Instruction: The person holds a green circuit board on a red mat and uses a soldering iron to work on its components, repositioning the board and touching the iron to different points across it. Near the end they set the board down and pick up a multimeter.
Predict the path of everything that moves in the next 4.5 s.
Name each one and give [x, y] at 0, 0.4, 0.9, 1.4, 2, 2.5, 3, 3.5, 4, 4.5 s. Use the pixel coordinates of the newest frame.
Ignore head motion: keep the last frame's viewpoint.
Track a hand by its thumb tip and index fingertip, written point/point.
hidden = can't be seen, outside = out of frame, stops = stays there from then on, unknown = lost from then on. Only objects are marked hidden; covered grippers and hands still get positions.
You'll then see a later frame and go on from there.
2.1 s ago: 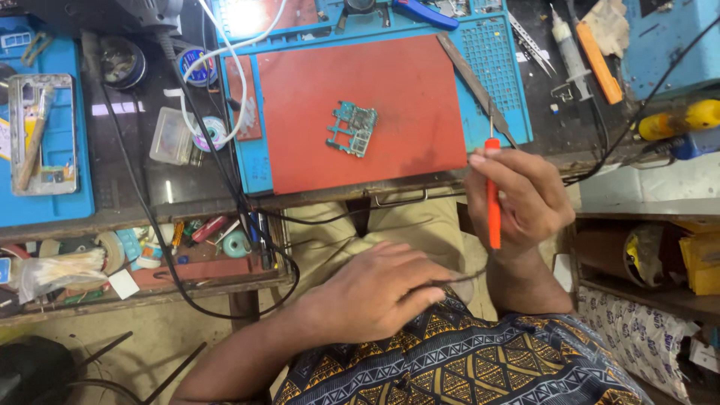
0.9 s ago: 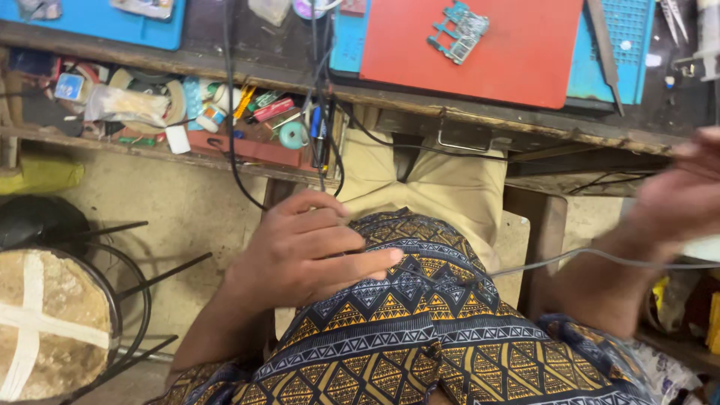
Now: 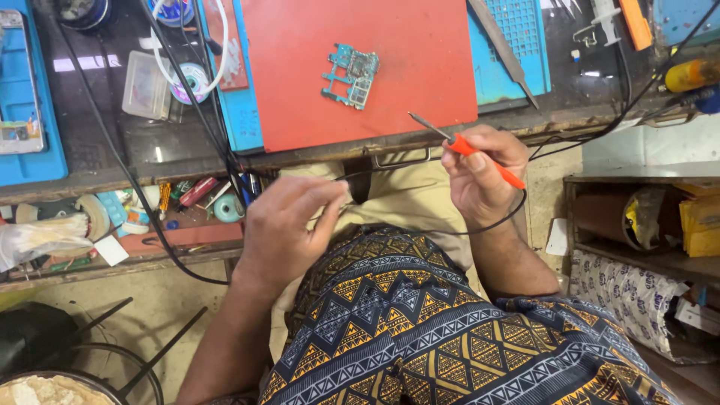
orange-handled soldering iron with cord: [472, 155] [435, 112] [399, 93] [398, 83] [404, 79] [419, 66] [415, 71] [410, 83] [401, 74] [400, 74]
left hand: [343, 201]/[341, 188] [359, 99]/[299, 1] [342, 82]/outside [329, 77]/outside [333, 68]/outside [345, 69]/outside [345, 71]/outside [340, 74]/outside stops
right hand: [477, 159]/[476, 141] [422, 104]/[419, 84] [386, 84]/[382, 62] [384, 80]/[377, 58] [387, 73]/[387, 47] [399, 70]/[397, 41] [399, 72]/[398, 42] [392, 78]/[391, 53] [385, 69]/[384, 47] [382, 73]/[381, 48]

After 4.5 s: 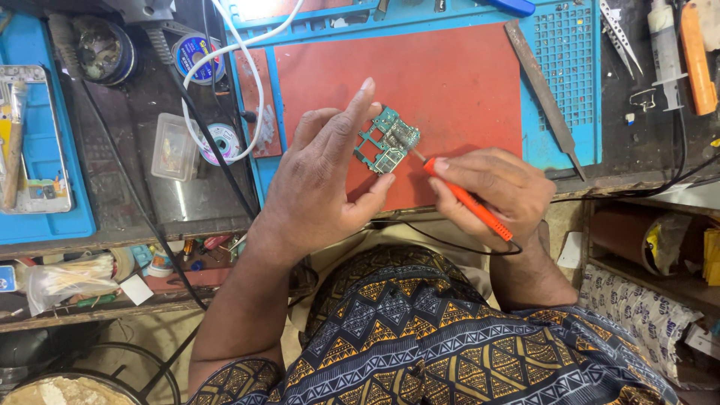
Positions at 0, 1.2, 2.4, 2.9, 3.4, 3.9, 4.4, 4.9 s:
green circuit board: [387, 141] [386, 141] [388, 141] [388, 141] [389, 143] [348, 133] [353, 133] [438, 139]
orange-handled soldering iron with cord: [457, 190] [458, 190] [462, 187] [464, 183] [534, 198] [546, 204] [581, 204] [529, 194]
left hand: [387, 180]/[365, 77] [387, 181]/[364, 80] [387, 180]/[367, 81] [391, 179]/[369, 79] [397, 141]/[374, 68] [367, 131]/[339, 90] [371, 128]/[338, 87] [418, 188]/[395, 91]
right hand: [434, 181]/[439, 164] [434, 176]/[438, 162] [440, 174]/[447, 157] [440, 174]/[446, 157] [506, 194]/[522, 176] [517, 209]/[534, 191] [553, 210]/[558, 182] [501, 188]/[506, 164]

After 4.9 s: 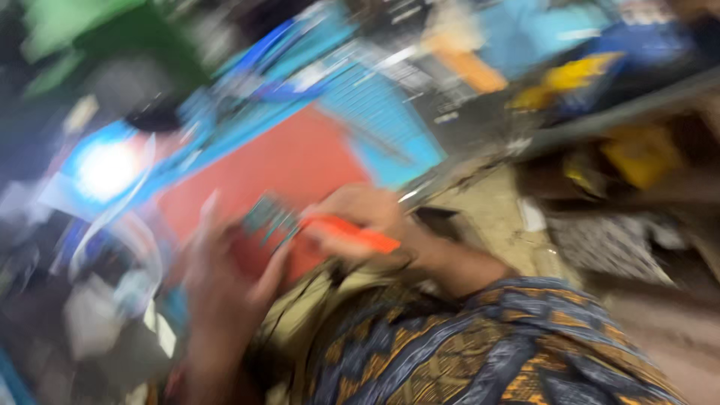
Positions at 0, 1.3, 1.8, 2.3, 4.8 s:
orange-handled soldering iron with cord: [340, 230] [299, 259] [304, 250] [288, 336] hidden
left hand: [281, 257]/[213, 206] [266, 262]/[181, 215] [262, 271]/[188, 227] [314, 379]/[320, 369] [150, 176]/[135, 147]
right hand: [318, 235]/[311, 218] [281, 252]/[266, 241] [283, 245]/[275, 232] [281, 334]/[279, 315] outside

